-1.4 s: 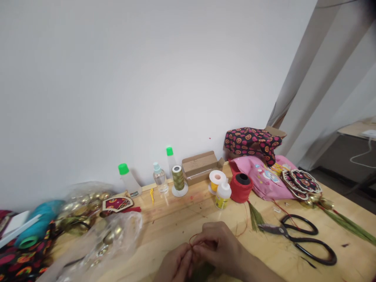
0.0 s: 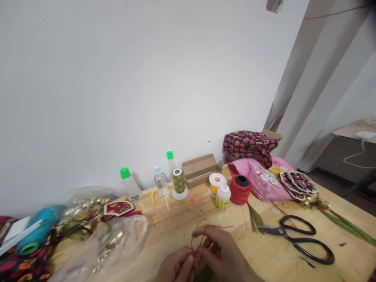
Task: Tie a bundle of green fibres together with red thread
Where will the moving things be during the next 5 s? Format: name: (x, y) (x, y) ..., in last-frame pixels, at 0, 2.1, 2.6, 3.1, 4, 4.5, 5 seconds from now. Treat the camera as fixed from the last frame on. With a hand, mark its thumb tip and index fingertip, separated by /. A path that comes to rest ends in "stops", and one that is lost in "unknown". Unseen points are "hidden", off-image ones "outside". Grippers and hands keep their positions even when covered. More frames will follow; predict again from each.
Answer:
red thread: (197, 249) (200, 247) (197, 246) (192, 247) (190, 247) stops
right hand: (201, 250)/(193, 238) (195, 252)/(193, 258) (196, 249)/(199, 258) (191, 256)/(188, 244) (194, 258)/(197, 261) (195, 244)/(194, 250) (191, 254)/(194, 258)

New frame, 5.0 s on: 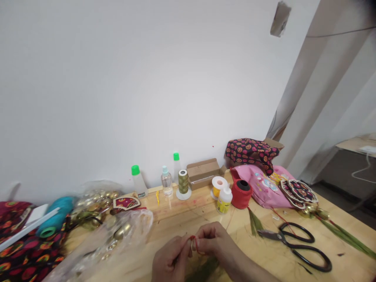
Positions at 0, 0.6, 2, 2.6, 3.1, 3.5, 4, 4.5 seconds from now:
red thread: (193, 239) (186, 234) (196, 241) (191, 235) (197, 234) (199, 244) (196, 240) (190, 234)
left hand: (192, 243)/(196, 253) (186, 236)/(188, 248) (193, 243)/(195, 258) (190, 239)/(191, 253) (194, 248)/(199, 257) (194, 247)/(198, 257) (193, 244)/(197, 249) (190, 235)/(191, 246)
right hand: (195, 246)/(197, 250) (200, 247)/(195, 240) (196, 249)/(194, 259) (190, 260)/(183, 258) (196, 256)/(198, 261) (198, 234)/(197, 243) (198, 251)/(195, 259) (205, 238)/(201, 226)

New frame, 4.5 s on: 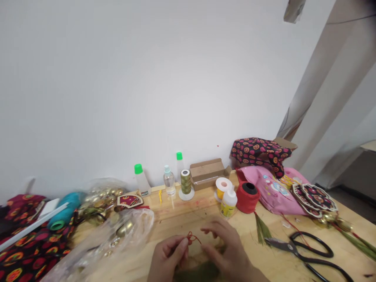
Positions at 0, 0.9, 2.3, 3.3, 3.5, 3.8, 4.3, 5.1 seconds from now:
red thread: (190, 237) (198, 245) (196, 242) (198, 244) (198, 242) (200, 244) (202, 253) (198, 249)
left hand: (190, 239)/(191, 251) (197, 249)/(199, 259) (195, 246)/(198, 252) (198, 247)/(200, 255) (197, 247)/(199, 258) (198, 249)/(204, 260) (200, 256)/(204, 273) (198, 253)/(199, 274)
right hand: (206, 243)/(201, 230) (209, 225)/(204, 223) (204, 251)/(196, 249) (204, 245)/(201, 257) (203, 249)/(202, 253) (204, 255)/(203, 260) (201, 246)/(202, 252) (198, 245)/(199, 251)

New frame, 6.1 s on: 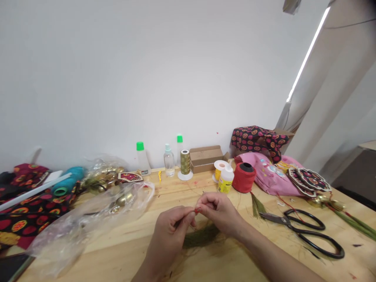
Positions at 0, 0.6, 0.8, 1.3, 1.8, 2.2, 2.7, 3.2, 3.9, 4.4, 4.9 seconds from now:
red thread: (197, 210) (191, 204) (192, 209) (197, 213) (190, 204) (192, 205) (200, 215) (192, 205) (192, 210) (195, 213) (193, 210)
left hand: (193, 213)/(194, 228) (189, 208)/(191, 218) (192, 212)/(192, 228) (194, 214)/(195, 231) (187, 207)/(189, 216) (189, 208)/(193, 213) (197, 218)/(200, 232) (189, 208)/(191, 220) (192, 211)/(191, 228) stops
right hand: (195, 205)/(198, 214) (195, 212)/(194, 220) (197, 211)/(196, 218) (196, 210)/(197, 216) (199, 216)/(196, 223) (200, 210)/(196, 214) (201, 204)/(201, 214) (195, 212)/(194, 223) (200, 212)/(198, 217) (196, 208)/(195, 221) (198, 213)/(196, 218)

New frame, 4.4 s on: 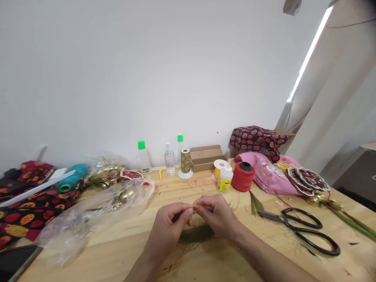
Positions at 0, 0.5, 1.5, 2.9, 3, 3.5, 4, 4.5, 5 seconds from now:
red thread: (194, 209) (193, 206) (194, 208) (197, 204) (197, 206) (194, 203) (189, 196) (192, 197) (196, 202)
small bundle of green fibres: (178, 216) (179, 215) (180, 220) (189, 212) (190, 216) (186, 213) (183, 208) (179, 209) (181, 215)
left hand: (192, 208)/(192, 223) (192, 209)/(193, 222) (193, 212)/(194, 224) (189, 202)/(198, 217) (194, 206)/(197, 222) (193, 204)/(195, 211) (189, 201)/(189, 210) (191, 204)/(192, 204) (193, 211)/(198, 205)
right hand: (195, 205)/(194, 217) (198, 210)/(195, 214) (199, 206)/(196, 211) (197, 204)/(196, 206) (197, 207)/(195, 209) (198, 205)/(193, 199) (197, 209)/(191, 213) (199, 198)/(197, 199) (197, 204)/(196, 202)

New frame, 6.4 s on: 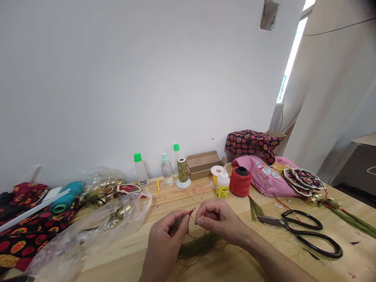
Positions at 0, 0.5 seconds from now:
right hand: (196, 220)/(196, 226) (194, 213)/(195, 217)

